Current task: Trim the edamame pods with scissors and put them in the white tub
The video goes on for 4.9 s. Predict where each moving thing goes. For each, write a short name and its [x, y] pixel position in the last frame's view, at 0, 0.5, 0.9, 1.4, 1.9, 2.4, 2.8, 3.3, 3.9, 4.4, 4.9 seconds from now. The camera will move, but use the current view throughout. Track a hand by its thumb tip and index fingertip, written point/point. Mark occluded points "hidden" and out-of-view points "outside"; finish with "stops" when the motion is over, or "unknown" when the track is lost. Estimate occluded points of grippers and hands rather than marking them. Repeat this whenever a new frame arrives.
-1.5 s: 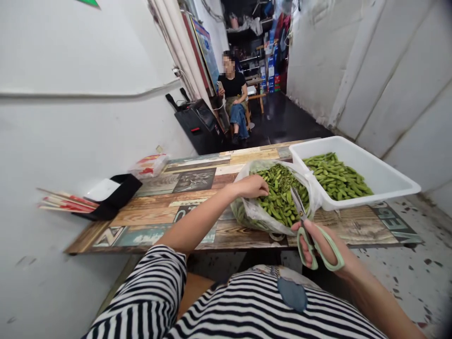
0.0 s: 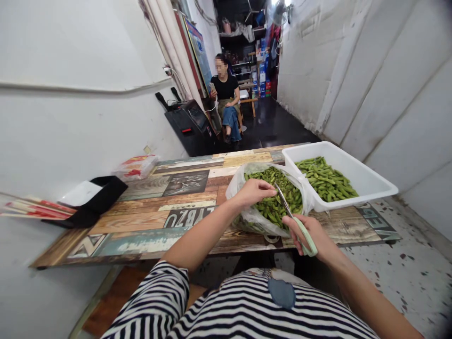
green edamame pod: hidden hidden hidden hidden [271, 183] [277, 193] [274, 185] [268, 187] hidden hidden hidden
green edamame pod: hidden hidden hidden hidden hidden hidden hidden hidden hidden [272, 192] [281, 200]
left hand: [278, 194]/[276, 193] [279, 188]/[275, 190] [274, 188]/[271, 188] [272, 204]/[272, 201] [274, 184]/[272, 184] [282, 194]/[275, 195] [274, 180]/[265, 180] [271, 182]/[266, 182] [267, 199]/[271, 198] [274, 194]/[270, 189] [284, 200]/[273, 196]
right hand: [280, 218]/[289, 230] [285, 211]/[277, 222] [286, 211]/[282, 222] [294, 214]/[286, 221] [289, 215]/[284, 223] [283, 214]/[286, 228] [290, 213]/[278, 224] [286, 210]/[282, 223] [295, 214]/[285, 223] [290, 216]/[285, 225] [283, 215]/[286, 230]

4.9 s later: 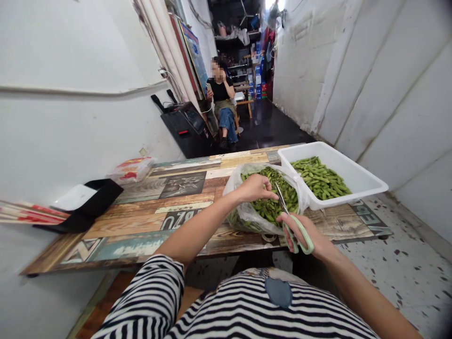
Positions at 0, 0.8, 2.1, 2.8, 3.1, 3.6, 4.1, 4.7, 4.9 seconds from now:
scissors with pale green handles: [290, 218] [290, 216] [292, 222] [291, 220] [292, 219] [291, 218] [296, 227] stops
green edamame pod: [277, 199] [275, 188] hidden hidden hidden hidden hidden hidden hidden
left hand: [280, 198]/[270, 195] [277, 187]/[274, 190] [262, 193]/[264, 191] [280, 195]/[274, 198] [277, 193]/[273, 194] [282, 190]/[274, 193] [309, 150]/[308, 148] [264, 193]/[266, 192] [276, 192]/[276, 190]
right hand: [279, 213]/[283, 228] [284, 209]/[276, 219] [284, 214]/[281, 225] [281, 214]/[283, 230] [282, 213]/[280, 223] [283, 210]/[276, 220] [289, 218]/[283, 228] stops

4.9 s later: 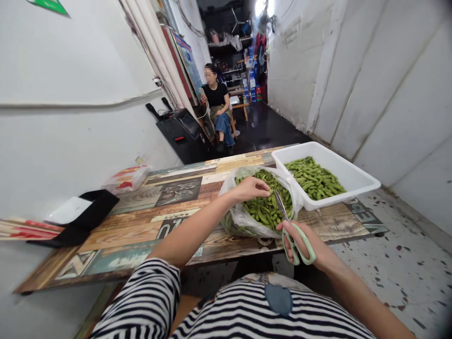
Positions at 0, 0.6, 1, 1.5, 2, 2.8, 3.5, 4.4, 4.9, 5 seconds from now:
green edamame pod: [270, 193] [266, 198] [270, 194] [259, 185] hidden hidden hidden hidden hidden hidden
left hand: [271, 194]/[271, 192] [268, 200]/[266, 199] [269, 190]/[261, 188] [258, 181]/[250, 181] [259, 197]/[261, 195] [272, 194]/[268, 194] [270, 188]/[265, 188] [272, 194]/[264, 194] [260, 193]/[264, 191] [259, 194]/[261, 192]
right hand: [281, 220]/[278, 229] [273, 224]/[280, 237] [280, 214]/[271, 224] [279, 214]/[274, 223] [281, 217]/[277, 225] [276, 219]/[274, 222] [280, 214]/[275, 223] [278, 211]/[275, 224] [283, 215]/[278, 224] [284, 215]/[279, 225]

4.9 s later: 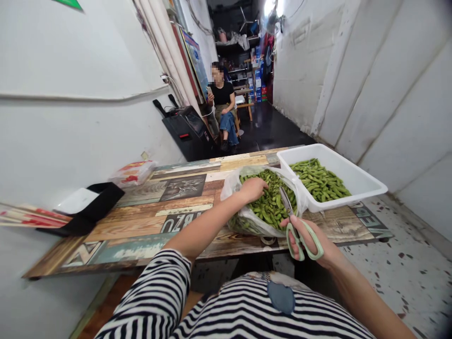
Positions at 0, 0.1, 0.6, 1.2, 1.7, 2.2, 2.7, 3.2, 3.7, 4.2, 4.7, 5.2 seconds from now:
green edamame pod: hidden hidden [268, 196] [272, 196] [277, 199] hidden hidden hidden hidden hidden hidden hidden
green edamame pod: hidden hidden hidden hidden hidden hidden [271, 188] [267, 185] [267, 194] [272, 199] [268, 194] [274, 197]
left hand: [264, 193]/[268, 191] [262, 193]/[264, 192] [269, 198]/[265, 199] [275, 194]/[271, 197] [279, 196]/[274, 198] [261, 182]/[265, 183] [273, 189]/[270, 187] [267, 184]/[268, 188] [272, 190]/[267, 191] [278, 197]/[272, 199] [272, 194]/[267, 196] [274, 194]/[269, 196]
right hand: [288, 215]/[282, 224] [289, 215]/[283, 225] [279, 218]/[281, 231] [283, 216]/[276, 226] [283, 214]/[276, 225] [290, 215]/[282, 223] [289, 218]/[283, 227] [282, 218]/[279, 227] [278, 217]/[281, 231] [275, 218]/[282, 231] [277, 218]/[281, 229] [282, 211]/[277, 224]

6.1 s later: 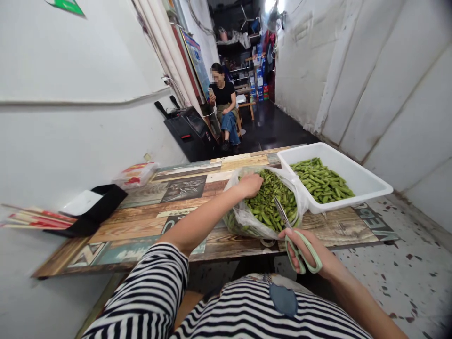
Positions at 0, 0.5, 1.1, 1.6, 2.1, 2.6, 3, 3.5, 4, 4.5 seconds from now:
scissors with pale green handles: [293, 234] [292, 234] [292, 233] [290, 228] [286, 226] [287, 223] [287, 220] [287, 223] [287, 225] [289, 226]
green edamame pod: hidden hidden hidden [266, 194] [270, 200] [269, 194] [272, 194] [275, 200] hidden hidden
left hand: [257, 192]/[261, 187] [254, 190]/[259, 187] [257, 200]/[259, 200] [266, 195]/[266, 199] [273, 198]/[267, 209] [272, 193]/[268, 192] [273, 191]/[269, 192] [277, 196]/[273, 197] [262, 193]/[264, 194] [264, 190]/[266, 193]
right hand: [283, 228]/[280, 237] [281, 228]/[279, 235] [282, 227]/[280, 234] [283, 222]/[278, 231] [277, 219]/[276, 230] [282, 215]/[275, 225] [280, 214]/[275, 224] [279, 218]/[275, 228] [280, 218]/[276, 225] [280, 221]/[277, 229]

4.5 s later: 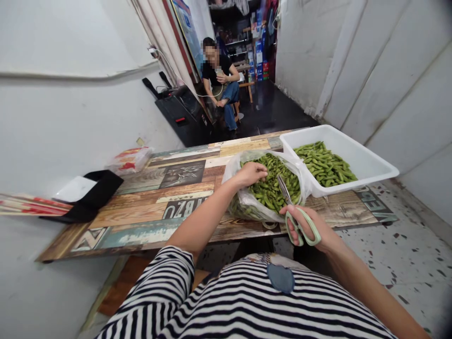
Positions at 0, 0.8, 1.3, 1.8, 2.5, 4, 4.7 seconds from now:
green edamame pod: [266, 174] [273, 184] [272, 176] [273, 174] hidden hidden hidden
left hand: [267, 175]/[269, 178] [278, 185]/[273, 184] [276, 175]/[273, 175] [274, 175]/[274, 172] [279, 184]/[274, 184] [279, 182]/[275, 183] [284, 179]/[274, 180]

